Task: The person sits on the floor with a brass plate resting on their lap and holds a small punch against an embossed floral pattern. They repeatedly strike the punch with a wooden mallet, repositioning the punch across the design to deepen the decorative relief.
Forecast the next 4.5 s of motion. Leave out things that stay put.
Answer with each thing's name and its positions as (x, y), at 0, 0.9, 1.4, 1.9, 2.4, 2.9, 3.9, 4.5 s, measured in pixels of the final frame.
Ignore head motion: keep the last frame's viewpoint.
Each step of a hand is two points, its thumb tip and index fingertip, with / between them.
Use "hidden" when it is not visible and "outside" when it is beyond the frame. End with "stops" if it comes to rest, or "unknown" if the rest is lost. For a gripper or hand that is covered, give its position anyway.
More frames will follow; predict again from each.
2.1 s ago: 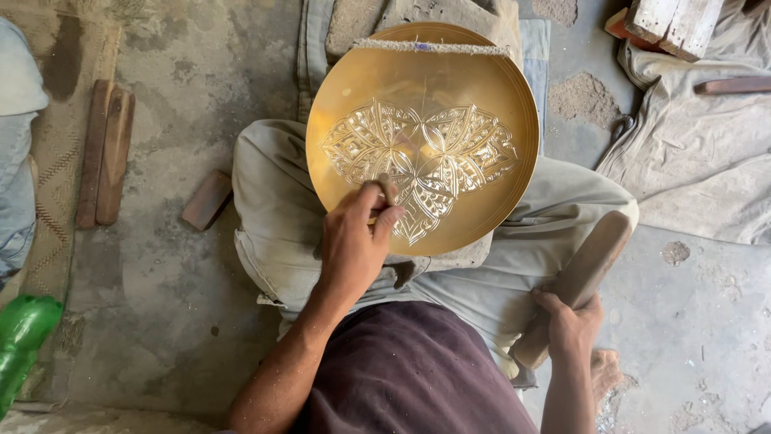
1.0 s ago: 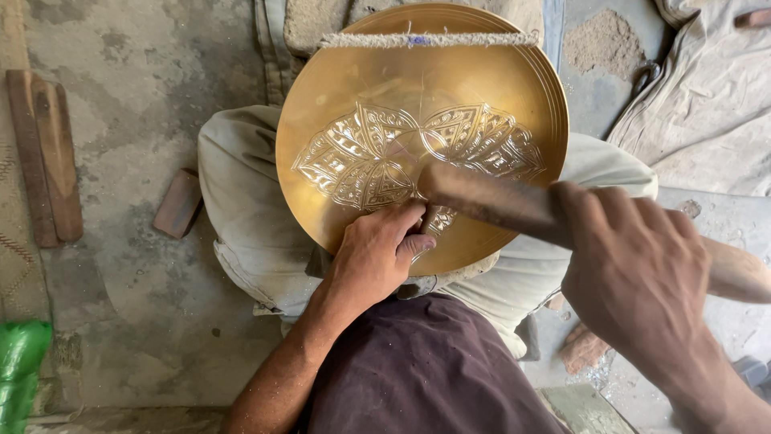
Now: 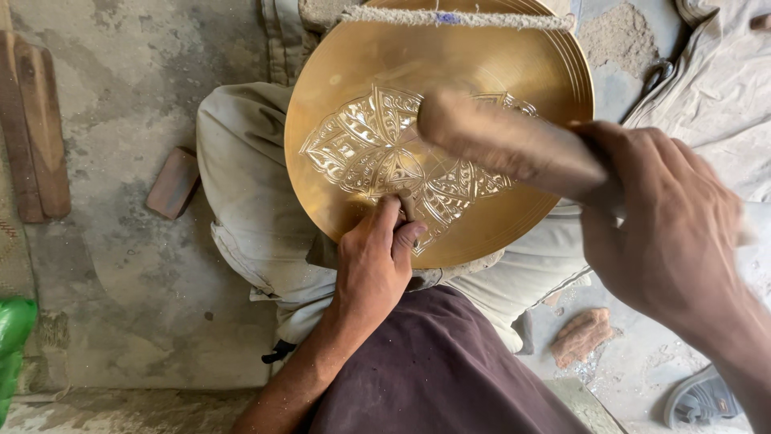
long wooden mallet stick: (590, 171) (585, 186) (569, 200) (575, 189) (550, 192) (538, 195) (547, 178) (547, 155)
small engraving punch: (407, 210) (401, 206) (402, 209) (389, 210) (394, 212) (393, 220) (391, 216) (388, 216)
left hand: (426, 221)/(406, 212) (417, 221)/(397, 214) (417, 223)/(398, 217) (407, 223)/(391, 214) (409, 224)/(392, 217) (407, 230)/(388, 222) (406, 229)/(388, 221) (401, 228)/(386, 221)
right hand: (593, 190)/(594, 128) (595, 195)/(559, 144) (579, 199)/(553, 157) (595, 200)/(578, 141) (563, 184)/(537, 138) (567, 195)/(539, 154) (560, 199)/(559, 144) (542, 209)/(565, 155)

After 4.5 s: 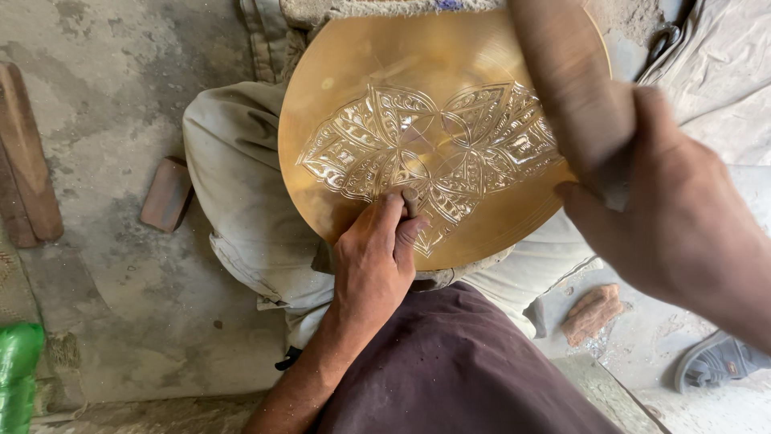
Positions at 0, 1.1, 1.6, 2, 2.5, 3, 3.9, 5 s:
long wooden mallet stick: (590, 121) (574, 158) (563, 141) (555, 160) (570, 216) (611, 251) (679, 221) (607, 106)
small engraving punch: (411, 204) (399, 208) (395, 203) (394, 209) (395, 222) (209, 302) (463, 173) (452, 159)
left hand: (426, 216)/(408, 210) (414, 217)/(395, 202) (411, 214)/(392, 202) (409, 221)/(391, 211) (408, 224)/(392, 221) (242, 298)/(215, 289) (487, 198)/(474, 160) (474, 172)/(451, 159)
right hand: (586, 184)/(612, 120) (594, 167)/(570, 117) (580, 169)/(543, 120) (578, 178)/(542, 131) (593, 202)/(573, 180) (575, 250)/(600, 236) (627, 238)/(662, 217) (613, 109)/(615, 62)

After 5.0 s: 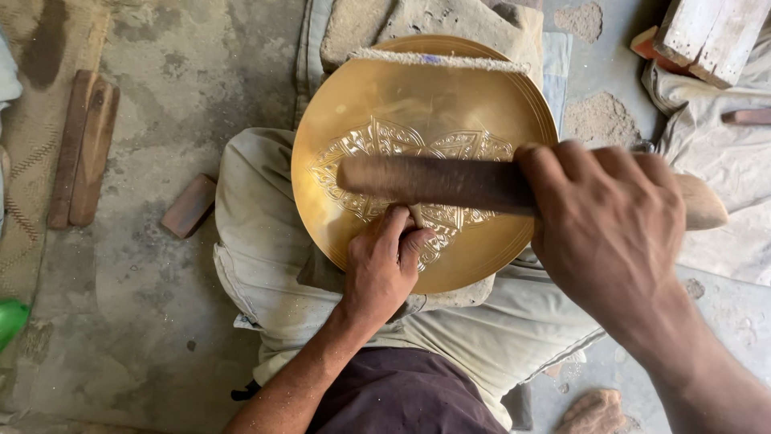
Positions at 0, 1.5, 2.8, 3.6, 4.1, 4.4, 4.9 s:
long wooden mallet stick: (532, 189) (492, 186) (523, 182) (517, 221) (514, 186) (506, 230) (619, 204)
left hand: (432, 230)/(415, 218) (435, 236)/(423, 215) (431, 237)/(425, 213) (428, 239)/(423, 212) (424, 240)/(421, 211) (420, 239)/(419, 212) (412, 243)/(401, 222)
right hand: (538, 192)/(534, 158) (508, 202)/(522, 184) (537, 228)/(541, 194) (547, 229)/(549, 193) (533, 226)/(536, 200) (540, 235)/(542, 222) (571, 263)/(605, 243)

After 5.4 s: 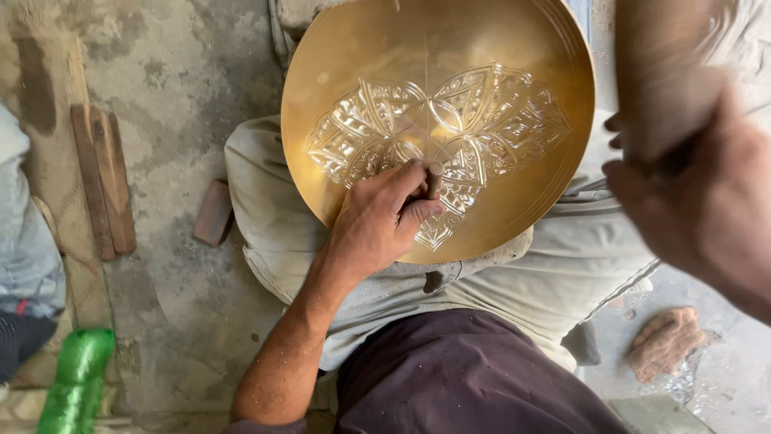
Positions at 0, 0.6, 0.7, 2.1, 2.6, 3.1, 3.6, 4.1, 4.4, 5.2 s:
long wooden mallet stick: (669, 96) (649, 110) (600, 155) (586, 175) (604, 184) (657, 209) (659, 200) (641, 153) (679, 178) (680, 138)
left hand: (443, 206)/(431, 184) (439, 206)/(428, 183) (443, 206)/(432, 184) (433, 205)/(434, 174) (433, 209)/(435, 172) (435, 215)/(428, 173) (436, 209)/(433, 171) (436, 204)/(437, 168) (437, 206)/(440, 168) (453, 195)/(447, 169)
right hand: (632, 152)/(620, 112) (609, 162)/(610, 109) (627, 164)/(621, 111) (631, 182)/(611, 142) (633, 203)/(630, 180) (653, 187)/(652, 178) (646, 175)/(646, 177) (645, 185)/(651, 178) (637, 189)/(646, 179) (689, 163)/(695, 135)

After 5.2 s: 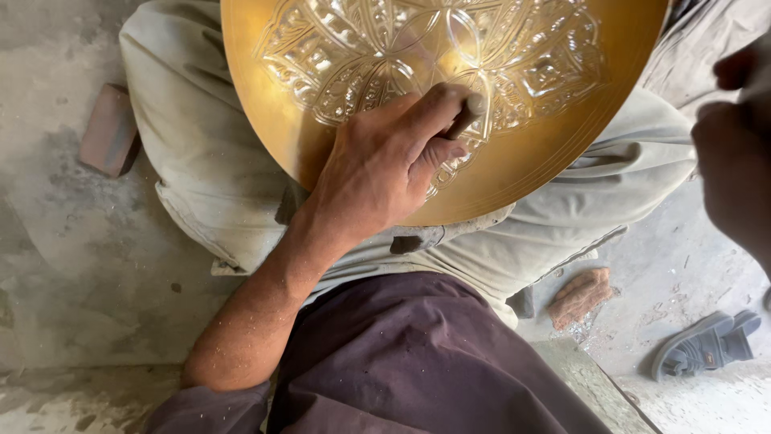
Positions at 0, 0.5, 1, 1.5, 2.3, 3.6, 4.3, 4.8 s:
long wooden mallet stick: (700, 107) (712, 76) (704, 101) (693, 58) (737, 71) (643, 69) (672, 65) outside
small engraving punch: (463, 121) (467, 111) (449, 96) (445, 110) (444, 106) (428, 97) (388, 60) (405, 78)
left hand: (463, 142)/(468, 106) (465, 138)/(474, 96) (462, 120)/(459, 91) (461, 136)/(451, 101) (457, 124)/(447, 88) (444, 116)/(429, 91) (426, 87)/(415, 67) (429, 97)/(408, 74)
right hand: (693, 135)/(707, 106) (711, 126)/(709, 95) (718, 127)/(734, 81) (694, 102)/(707, 56) (636, 128)/(652, 86) (686, 117)/(666, 53) (710, 121)/(691, 57) (701, 90)/(692, 29)

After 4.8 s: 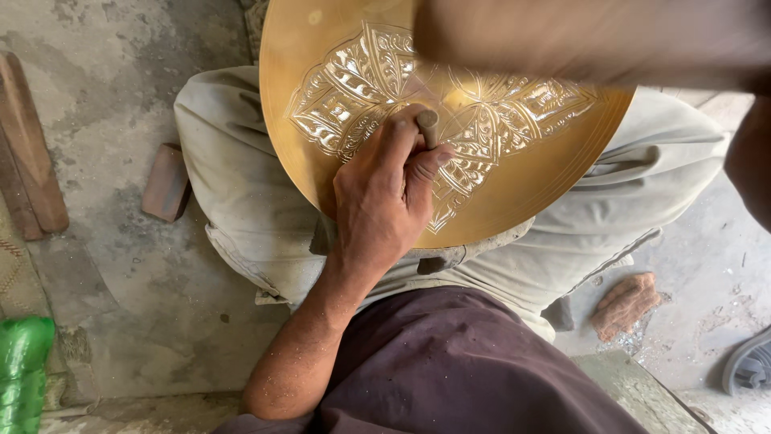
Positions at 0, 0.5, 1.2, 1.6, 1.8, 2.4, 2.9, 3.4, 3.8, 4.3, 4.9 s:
long wooden mallet stick: (638, 34) (764, 34) (670, 64) (699, 72) (736, 60) (721, 52) (691, 70) (644, 114) (726, 38) (734, 17) (636, 88)
small engraving punch: (429, 133) (432, 128) (439, 130) (444, 128) (445, 128) (450, 132) (440, 142) (448, 144) (429, 157) (426, 150) (432, 159)
left hand: (451, 147)/(431, 129) (450, 144)/(434, 119) (456, 144)/(441, 118) (457, 144)/(447, 109) (458, 146)/(450, 105) (457, 151)/(457, 116) (455, 155)/(448, 123) (450, 161)/(450, 124) (448, 164)/(430, 149) (447, 162)/(426, 137) (451, 165)/(432, 144)
right hand: (711, 114)/(692, 62) (719, 106)/(710, 62) (752, 102)/(713, 42) (724, 117)/(687, 80) (711, 115)/(711, 84) (701, 120)/(706, 101) (689, 135)/(696, 112) (680, 144)/(661, 98) (712, 125)/(710, 87) (662, 97)/(668, 63) (682, 110)/(692, 91)

